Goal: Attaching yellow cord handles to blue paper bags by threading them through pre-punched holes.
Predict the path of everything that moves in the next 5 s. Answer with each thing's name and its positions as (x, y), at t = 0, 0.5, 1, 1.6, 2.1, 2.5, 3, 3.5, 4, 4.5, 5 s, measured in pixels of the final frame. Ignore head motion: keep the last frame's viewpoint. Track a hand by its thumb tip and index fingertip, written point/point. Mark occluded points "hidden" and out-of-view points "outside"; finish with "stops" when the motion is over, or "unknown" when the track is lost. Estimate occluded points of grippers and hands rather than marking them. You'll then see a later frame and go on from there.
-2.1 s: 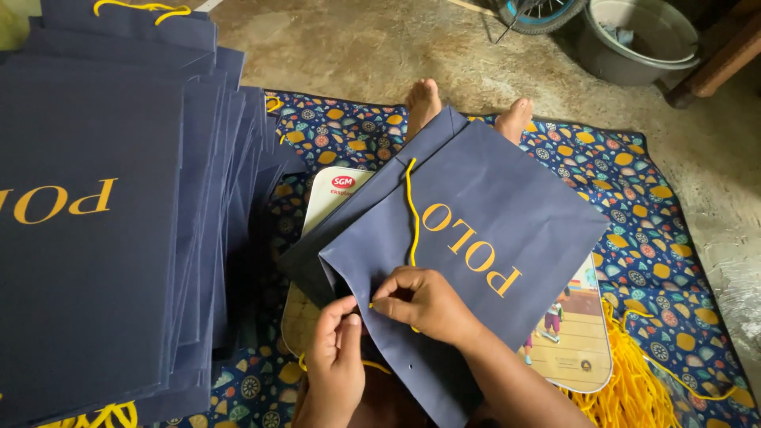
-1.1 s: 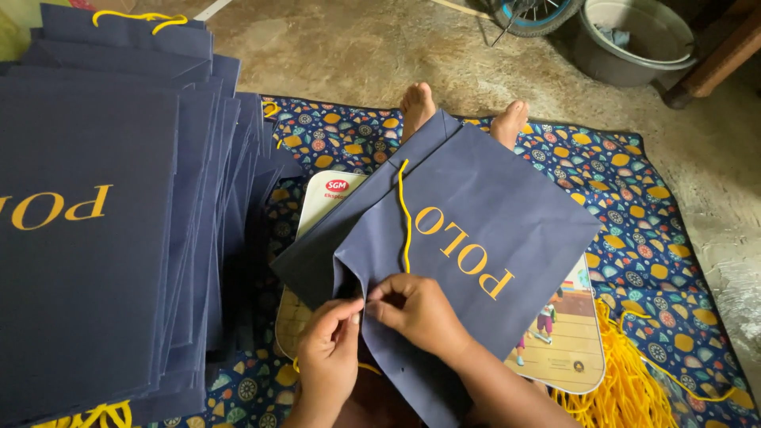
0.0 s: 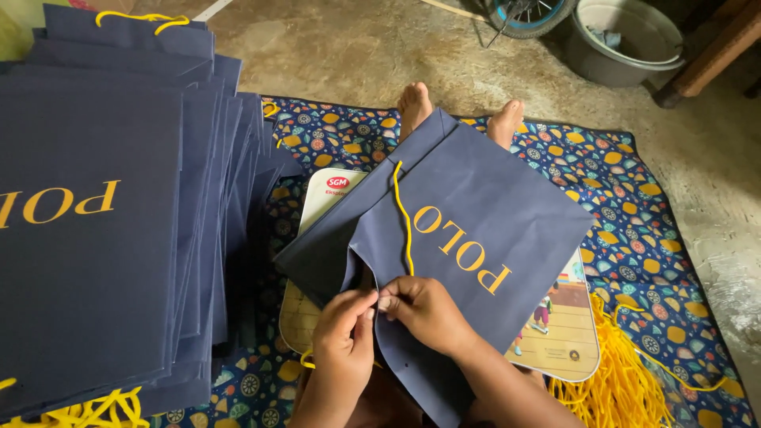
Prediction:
yellow cord handle: (409, 237) (411, 238) (414, 240) (411, 252) (412, 251) (411, 251) (414, 248) (417, 239) (418, 252) (418, 260) (419, 261)
left hand: (368, 306)/(377, 293) (364, 309)/(369, 292) (366, 311)/(377, 293) (379, 305)/(383, 284) (380, 305)/(384, 271) (377, 303)/(376, 266) (355, 314)/(324, 277) (357, 312)/(339, 275) (368, 306)/(356, 274) (376, 308)/(366, 264) (378, 303)/(383, 259)
right hand: (381, 299)/(379, 306) (378, 300)/(379, 300) (382, 301)/(382, 301) (394, 308)/(390, 295) (396, 312)/(402, 287) (392, 311)/(399, 290) (378, 305)/(368, 303) (379, 299)/(373, 299) (374, 313)/(378, 304) (392, 304)/(400, 315) (389, 307)/(392, 305)

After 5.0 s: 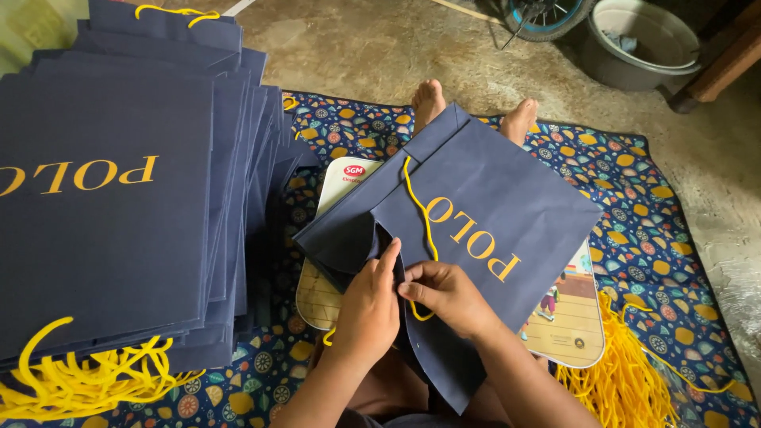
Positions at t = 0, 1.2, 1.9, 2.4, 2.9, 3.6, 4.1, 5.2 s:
navy POLO paper bag: (476, 245) (455, 250) (445, 252) (438, 242) (449, 241) (454, 245) (452, 246) (441, 246)
yellow cord handle: (430, 244) (433, 279) (422, 300) (436, 302) stops
left hand: (390, 284)/(396, 241) (379, 347)/(380, 343) (383, 345)/(376, 332) (381, 346)/(364, 320) (404, 368)/(389, 328) (405, 374)/(399, 347) (404, 364)/(398, 365) (376, 349)/(367, 324)
right hand: (400, 288)/(403, 287) (406, 240)/(420, 238) (425, 352)/(421, 351) (553, 324)/(552, 309) (438, 360)/(441, 362) (418, 356)/(424, 362) (416, 352)/(422, 358) (521, 340)/(517, 332)

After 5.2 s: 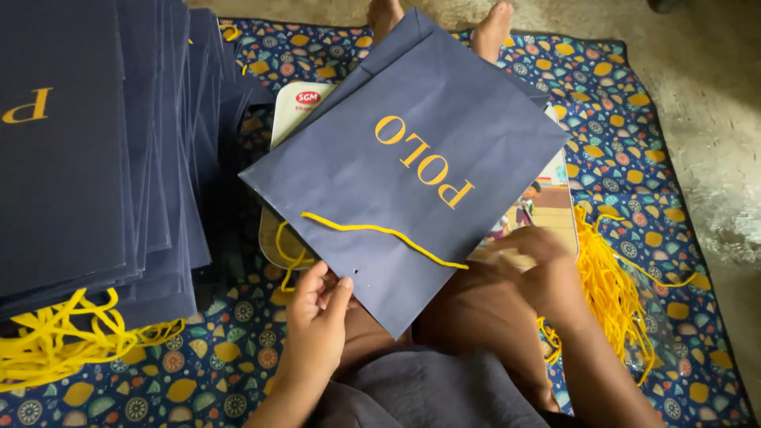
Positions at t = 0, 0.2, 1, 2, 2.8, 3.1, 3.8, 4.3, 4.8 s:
yellow cord handle: (385, 231) (387, 232) (358, 231) (361, 225) stops
left hand: (345, 282)/(335, 259) (349, 283)/(341, 264) (354, 285)/(350, 263) (367, 285)/(359, 258) (377, 286)/(371, 262) (374, 288)/(370, 263) (374, 285)/(378, 265) (369, 286)/(375, 262) (375, 281)/(372, 249)
right hand: (494, 256)/(490, 248) (467, 273)/(467, 269) (388, 268)/(367, 270) (376, 269)/(372, 266) (387, 279)/(379, 253) (391, 276)/(387, 259) (397, 281)/(394, 250) (394, 308)/(397, 253) (402, 290)/(406, 260)

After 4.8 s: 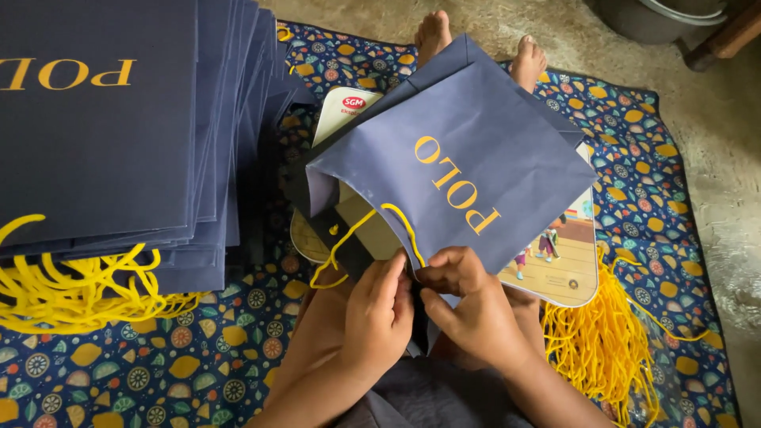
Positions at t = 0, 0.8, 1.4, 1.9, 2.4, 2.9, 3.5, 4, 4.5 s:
navy POLO paper bag: (453, 189) (450, 185) (459, 170) stops
yellow cord handle: (407, 226) (397, 220) (383, 234) stops
left hand: (401, 283)/(404, 250) (382, 287)/(370, 241) (361, 341)/(344, 288) (385, 312)/(387, 320) (386, 292)/(385, 296) (378, 283)/(381, 286) (381, 282)/(357, 305) (400, 296)/(387, 262) (387, 291)/(374, 301)
right hand: (425, 295)/(433, 266) (424, 275)/(417, 273) (368, 343)/(368, 323) (392, 349)/(384, 348) (395, 289)/(392, 282) (397, 284)/(393, 284) (394, 293)/(386, 285) (395, 280)/(389, 277) (407, 275)/(398, 279)

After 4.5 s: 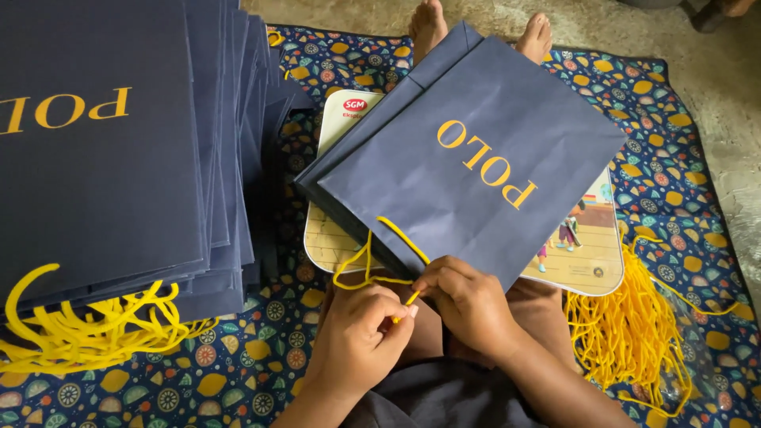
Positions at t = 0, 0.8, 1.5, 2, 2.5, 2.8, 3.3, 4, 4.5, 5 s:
yellow cord handle: (405, 241) (409, 241) (409, 241) (412, 242) (410, 240) (407, 242) (384, 247) (371, 258) (369, 250) (360, 260)
left hand: (413, 305)/(401, 317) (402, 307)/(406, 296) (409, 307)/(402, 313) (400, 319)/(395, 320) (370, 290)/(367, 295) (369, 275)/(363, 287) (369, 277)/(369, 286) (366, 266)/(360, 250) (370, 255)/(366, 256) (358, 273)/(346, 250)
right hand: (429, 282)/(420, 287) (411, 314)/(405, 300) (417, 302)/(410, 303) (412, 318)/(412, 313) (424, 321)/(418, 315) (419, 312)/(416, 304) (385, 295)/(386, 293) (372, 256)/(370, 255) (375, 251)/(372, 253) (377, 252)/(374, 250)

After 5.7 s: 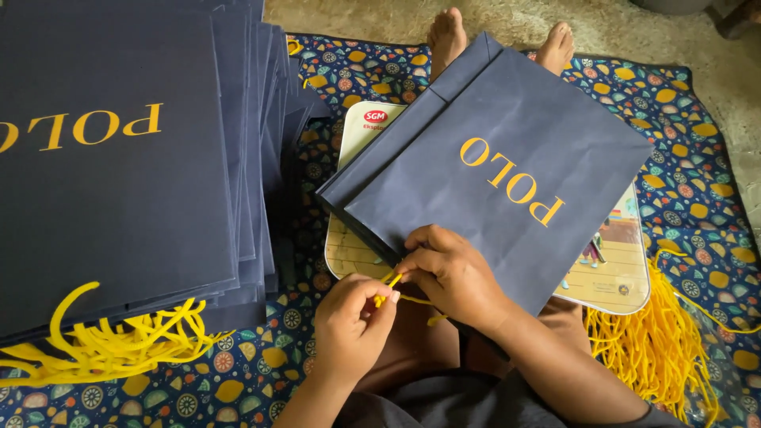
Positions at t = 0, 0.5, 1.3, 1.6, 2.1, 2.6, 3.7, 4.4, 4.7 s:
yellow cord handle: (390, 283) (398, 299) (400, 286) (407, 299) (409, 298) (413, 286) (409, 298) (413, 300) (411, 286)
left hand: (391, 292)/(389, 298) (401, 302)/(408, 287) (412, 308)/(406, 312) (413, 312)/(397, 289) (397, 304)/(399, 300) (397, 308)/(400, 309) (411, 318)/(404, 335) (402, 305)/(404, 308) (407, 304)/(409, 311)
right hand: (404, 269)/(398, 269) (401, 288)/(391, 280) (427, 286)/(407, 300) (415, 290)/(407, 291) (414, 300)/(409, 294) (411, 311)/(412, 306) (421, 283)/(409, 301) (419, 323)/(406, 303) (419, 301)/(409, 307)

